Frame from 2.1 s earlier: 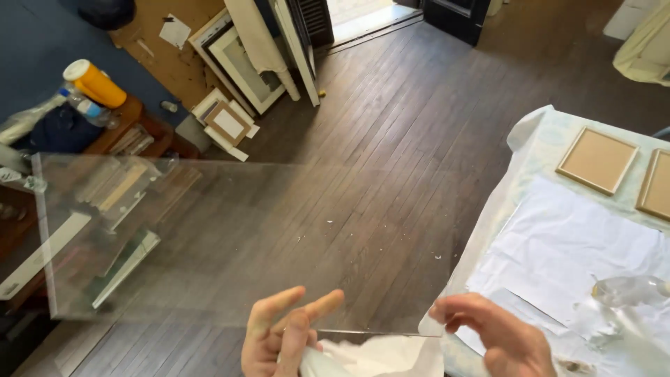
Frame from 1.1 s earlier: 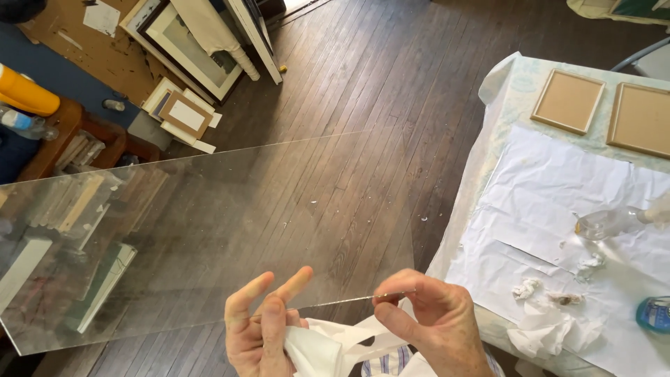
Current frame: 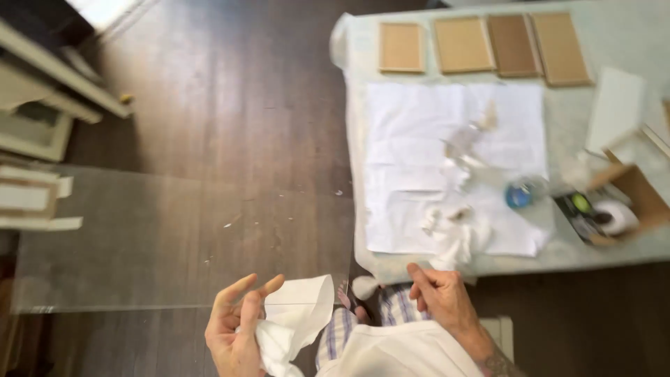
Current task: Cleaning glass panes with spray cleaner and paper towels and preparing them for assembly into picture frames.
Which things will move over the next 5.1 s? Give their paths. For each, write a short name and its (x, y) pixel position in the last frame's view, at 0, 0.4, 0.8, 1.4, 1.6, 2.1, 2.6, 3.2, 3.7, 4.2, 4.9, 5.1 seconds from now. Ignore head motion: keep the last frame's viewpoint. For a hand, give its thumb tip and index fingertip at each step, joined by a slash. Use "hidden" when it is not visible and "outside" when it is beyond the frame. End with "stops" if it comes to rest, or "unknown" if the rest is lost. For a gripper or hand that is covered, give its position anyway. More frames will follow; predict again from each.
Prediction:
clear glass pane: (183, 243) (369, 208) (423, 196) (442, 150) (426, 151) (391, 156) (396, 162) (375, 181) (367, 177) (350, 188) (368, 180) (365, 179)
folded white paper towel: (291, 319) (373, 301) (423, 264) (346, 219) (340, 205) (373, 169) (373, 155) (336, 177) (334, 179) (313, 194) (334, 184) (333, 184)
clear spray bottle: (467, 136) (467, 136) (467, 136) (467, 136) (467, 136) (467, 136) (467, 136) (467, 136) (471, 154) (437, 247) (408, 277) (411, 251)
left hand: (254, 292)/(259, 282) (372, 251)/(375, 246) (401, 227)/(408, 225) (341, 221)/(330, 207) (334, 201)/(330, 195) (379, 170)/(369, 165) (352, 145)/(369, 157) (323, 160)/(327, 171) (318, 158)/(321, 167) (288, 179)/(297, 185) (313, 170)/(323, 185) (310, 173)/(328, 182)
right hand: (406, 270)/(409, 295) (468, 272)/(447, 247) (483, 215)/(480, 208) (452, 155)/(452, 144) (433, 157)/(433, 150) (397, 159)/(405, 154) (372, 162)/(370, 156) (463, 151)/(498, 132) (473, 135)/(477, 131) (446, 211)/(432, 223) (405, 254)/(401, 254) (394, 233)/(393, 231)

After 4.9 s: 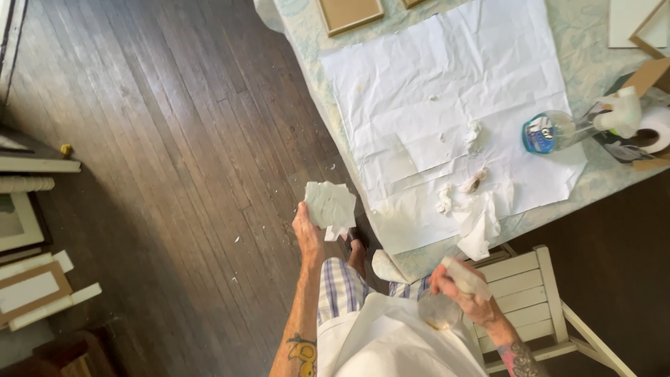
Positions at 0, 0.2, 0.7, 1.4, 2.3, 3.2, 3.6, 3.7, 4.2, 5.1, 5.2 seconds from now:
clear spray bottle: (448, 298) (444, 273) (419, 265) (499, 255) (543, 114) (530, 116) stops
small brown-stained paper wad: (475, 181) (475, 181) (475, 181) (475, 181) (475, 181) (447, 165) (396, 132) (373, 149) (405, 133) (361, 176) (294, 228)
left hand: (301, 202)/(319, 211) (300, 208)/(323, 206) (285, 217)/(319, 195) (285, 218)/(316, 200) (294, 209)/(320, 200) (295, 213)/(319, 205) (287, 211)/(319, 201) (284, 214)/(319, 203) (278, 217)/(320, 200) stops
right hand: (439, 281)/(434, 280) (420, 265)/(418, 261) (401, 262)/(408, 261) (484, 250)/(489, 251) (537, 108)/(562, 92) (448, 169)/(449, 160) (395, 144)/(392, 137) (370, 156)/(369, 153) (401, 142)/(401, 136) (367, 184)/(364, 178) (303, 236)/(297, 231)

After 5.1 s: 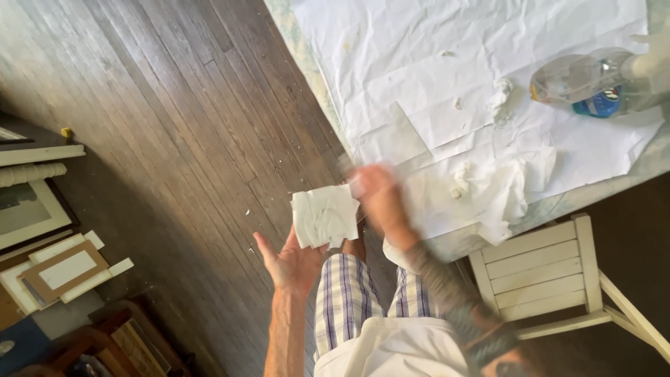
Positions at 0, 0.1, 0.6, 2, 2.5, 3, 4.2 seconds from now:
small brown-stained paper wad: (351, 174) (269, 251) (380, 185) (245, 231) (397, 102) (295, 175) (409, 171)
left hand: (253, 238)/(305, 207) (255, 237)/(305, 207) (257, 235)/(305, 208) (252, 249)/(289, 226) (256, 232)/(307, 205) stops
right hand: (359, 182)/(356, 175) (281, 259)/(273, 254) (387, 187)/(387, 181) (276, 228)/(268, 215) (395, 118)/(390, 110) (318, 185)/(308, 178) (410, 177)/(402, 171)

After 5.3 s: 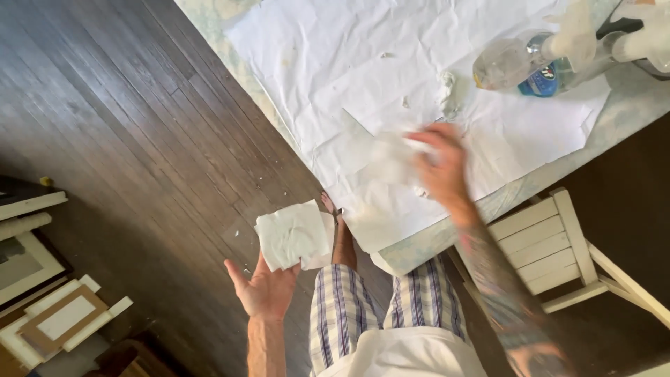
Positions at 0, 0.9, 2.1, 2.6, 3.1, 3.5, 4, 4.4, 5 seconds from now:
clear glass pane: (319, 196) (313, 195) (309, 202) (311, 206) (304, 202) stops
folded white paper towel: (294, 236) (293, 232) (293, 242) (284, 254) (269, 265) (278, 270) (275, 252) (270, 256) (271, 257)
crumpled white paper towel: (396, 159) (342, 158) (346, 125) (342, 129) (245, 203) (233, 240) (340, 120) (325, 134) (388, 176)
left hand: (225, 261)/(273, 226) (216, 261)/(270, 226) (212, 268)/(265, 236) (258, 271)/(259, 253) (253, 269)/(264, 263) (248, 269)/(261, 269) (249, 268)/(258, 262) stops
right hand: (424, 149)/(415, 135) (346, 193)/(331, 187) (336, 153)/(325, 140) (339, 153)/(328, 141) (266, 221)/(250, 212) (260, 236)/(239, 228) (321, 144)/(315, 144) (320, 155)/(310, 146) (392, 174)/(378, 169)

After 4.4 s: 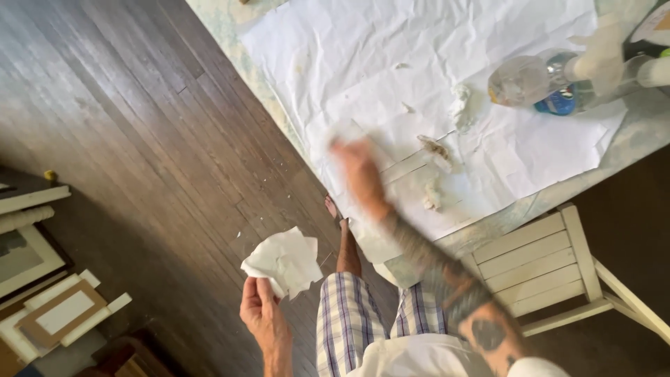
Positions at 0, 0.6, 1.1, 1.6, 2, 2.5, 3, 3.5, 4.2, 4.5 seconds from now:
clear glass pane: (316, 209) (320, 212) (325, 219) (324, 217) (316, 221) (317, 212) (296, 234) (365, 265) (350, 239) (343, 232)
folded white paper towel: (284, 262) (285, 264) (275, 259) (285, 260) (280, 263) (285, 261) (269, 270) (382, 218) (327, 235) (306, 245)
crumpled white paper towel: (345, 141) (407, 185) (307, 250) (367, 161) (377, 264) (528, 209) (513, 176) stops
left hand: (262, 275)/(271, 270) (261, 272)/(272, 269) (216, 291)/(266, 255) (217, 287)/(266, 254) (249, 284)/(254, 259) (262, 265)/(257, 258) (252, 284)/(254, 291) (348, 300)/(363, 294) (333, 261)/(336, 260) (329, 261)/(328, 262)
right hand: (338, 161)/(328, 152) (410, 184)/(396, 178) (317, 273)/(308, 267) (364, 186)/(359, 167) (383, 281)/(375, 264) (527, 199)/(531, 187) (522, 190)/(527, 176) (466, 190)/(423, 179) (352, 287)/(354, 288) (334, 267)/(347, 219)

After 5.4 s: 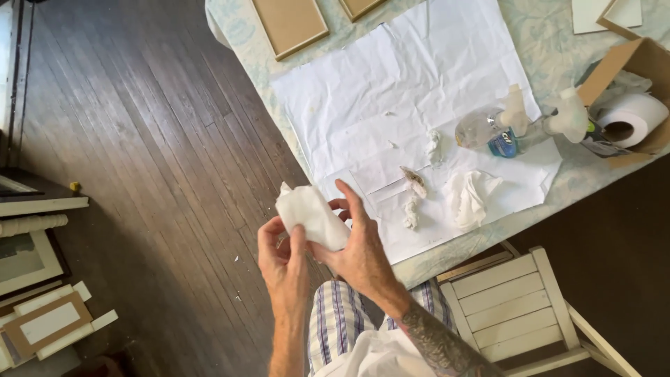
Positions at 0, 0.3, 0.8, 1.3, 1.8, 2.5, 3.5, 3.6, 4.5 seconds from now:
clear glass pane: (340, 204) (330, 210) (324, 214) (332, 218) (315, 229) (304, 237) (303, 234) (300, 236) (306, 235)
folded white paper towel: (312, 217) (305, 219) (290, 230) (298, 247) (273, 259) (264, 264) stops
clear spray bottle: (486, 125) (486, 125) (486, 125) (486, 125) (482, 118) (444, 206) (373, 284) (391, 280) (485, 101)
left hand: (296, 227)/(289, 221) (286, 235)/(275, 219) (281, 234)/(286, 217) (275, 246)/(287, 237) (252, 260)/(262, 247) (239, 265)/(253, 255) (232, 264)/(243, 260) (232, 264)/(243, 260) (235, 269)/(244, 257)
right hand: (301, 247)/(338, 183) (304, 248)/(325, 195) (315, 259)/(310, 219) (319, 265)/(329, 208) (474, 124)/(514, 108) (420, 210)/(418, 194) (364, 282)/(371, 278) (379, 278)/(387, 274) (492, 73)/(489, 76)

